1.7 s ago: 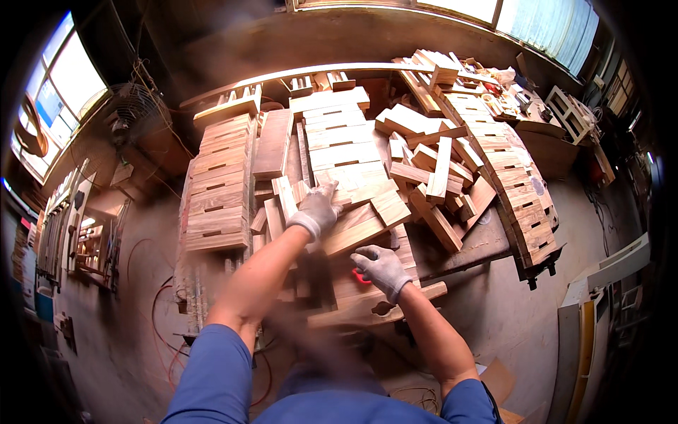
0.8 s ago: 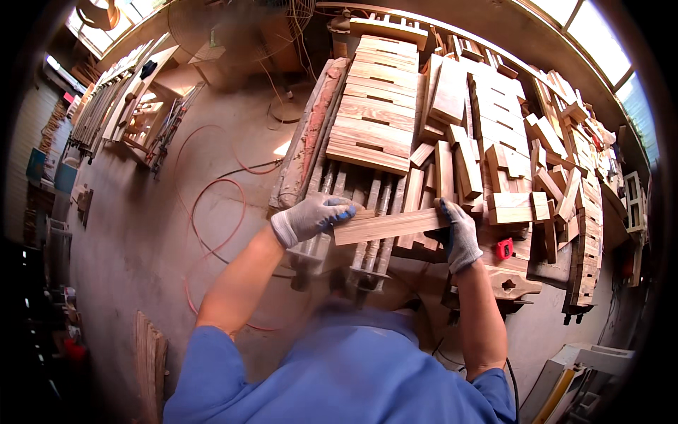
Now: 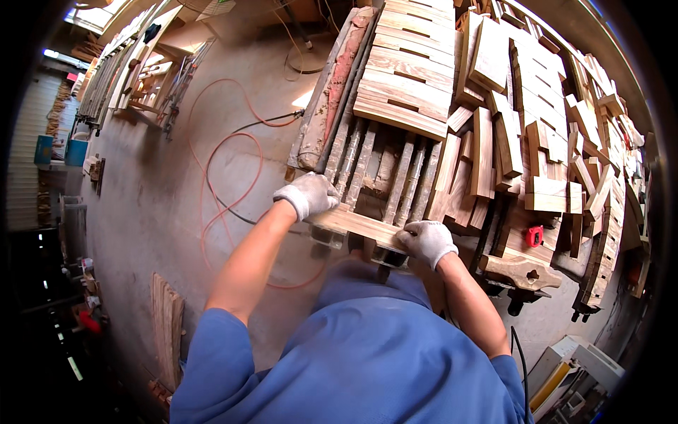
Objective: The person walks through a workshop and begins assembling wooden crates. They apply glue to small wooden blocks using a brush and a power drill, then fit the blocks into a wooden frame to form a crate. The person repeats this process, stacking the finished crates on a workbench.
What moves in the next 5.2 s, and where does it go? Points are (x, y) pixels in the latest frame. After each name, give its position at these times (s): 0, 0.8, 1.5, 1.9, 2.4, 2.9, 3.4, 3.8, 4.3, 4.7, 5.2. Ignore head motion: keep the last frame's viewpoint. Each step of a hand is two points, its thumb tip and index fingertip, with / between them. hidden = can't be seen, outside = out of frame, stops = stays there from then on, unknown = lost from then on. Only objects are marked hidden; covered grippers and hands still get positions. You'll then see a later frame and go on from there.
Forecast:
notched wooden slat: (548, 202) (539, 197) (423, 163) (372, 202) (375, 215) stops
notched wooden slat: (554, 188) (554, 188) (554, 188) (554, 188) (554, 188) (554, 188) (556, 186) (551, 163) (391, 174) (365, 180) (410, 174)
left hand: (334, 202)/(334, 199) (374, 232)/(373, 223) (429, 179)/(427, 146) (370, 206)/(384, 190) (370, 217)/(385, 199) (370, 215)/(384, 197) (377, 217)/(384, 198) (401, 180)/(410, 149) (409, 203)/(427, 185) (396, 202)/(400, 190) (404, 206)/(394, 187)
right hand: (401, 234)/(409, 234) (537, 199)/(529, 205) (406, 228)/(409, 207) (448, 228)/(450, 219) (496, 211)/(494, 209) (529, 189)/(520, 194) (535, 184)/(525, 188) (519, 196)/(515, 198) (441, 205)/(435, 211) (425, 196)/(425, 195) (445, 182)/(454, 180)

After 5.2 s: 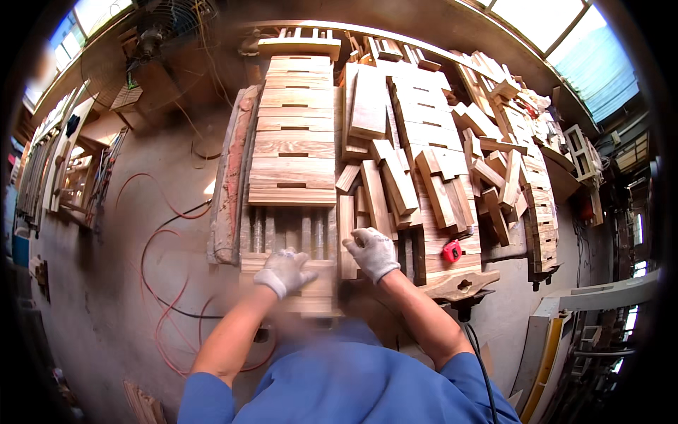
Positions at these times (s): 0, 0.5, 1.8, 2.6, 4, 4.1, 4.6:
notched wooden slat: (435, 191) (435, 187) (401, 197) (314, 244) (290, 247) stops
left hand: (317, 275)/(305, 259) (315, 275)/(302, 257) (329, 267)/(317, 247) (305, 241)/(313, 232) (291, 248)/(303, 238) (292, 247)/(301, 235) (290, 254)/(299, 236)
right hand: (348, 242)/(357, 236) (438, 211)/(457, 204) (424, 232)/(417, 235) (338, 282)/(334, 284) (379, 274)/(375, 273) (381, 271)/(377, 270) (460, 223)/(462, 220)

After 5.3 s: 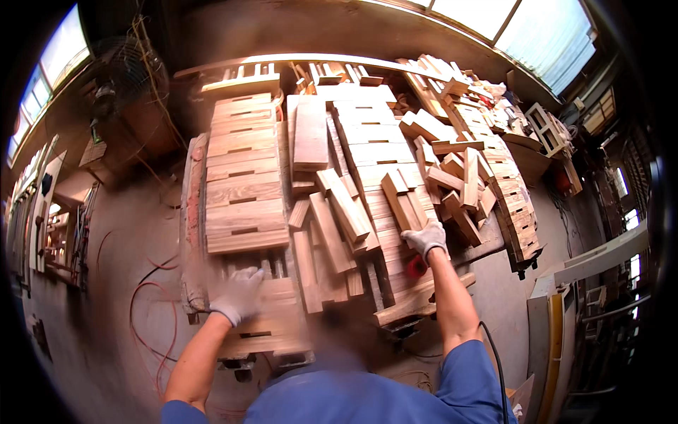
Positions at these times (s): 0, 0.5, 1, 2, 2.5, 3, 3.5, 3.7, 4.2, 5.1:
notched wooden slat: (411, 199) (301, 257) (253, 272) (247, 272) (248, 278) stops
notched wooden slat: (398, 205) (291, 274) (250, 320) (238, 336) (236, 261) (259, 254) (260, 251) (259, 252) (262, 252) (255, 256)
left hand: (260, 298)/(261, 272) (319, 281)/(314, 271) (256, 321)/(254, 301) (242, 336)/(240, 323) (237, 265)/(240, 241) (248, 249)/(232, 232) (217, 244)/(222, 244) (218, 246)/(220, 245) (219, 248)/(222, 245) (214, 253)/(214, 247)
right hand: (407, 233)/(425, 223) (337, 313)/(348, 270) (292, 290)/(296, 275) (277, 265)/(268, 264) (297, 234)/(294, 237) (298, 246)/(296, 245) (301, 242)/(301, 244) (299, 242)/(300, 245) (294, 243)/(296, 247) (289, 253)/(301, 259)

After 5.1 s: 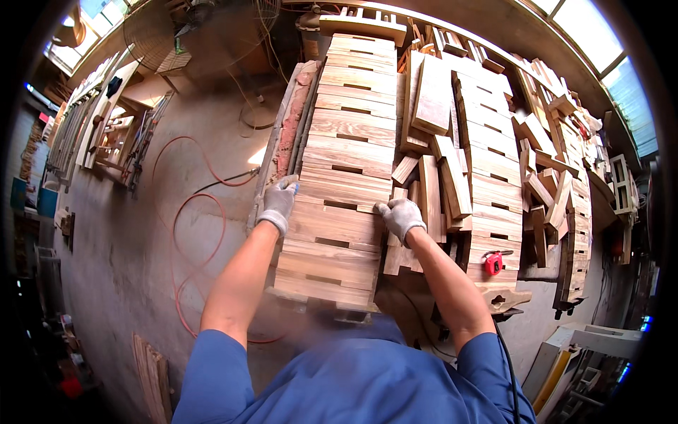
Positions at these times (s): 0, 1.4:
notched wooden slat: (339, 197) (341, 165)
left hand: (296, 183)/(297, 177) (337, 379)/(333, 377)
right hand: (378, 205)/(386, 214) (384, 177)/(384, 175)

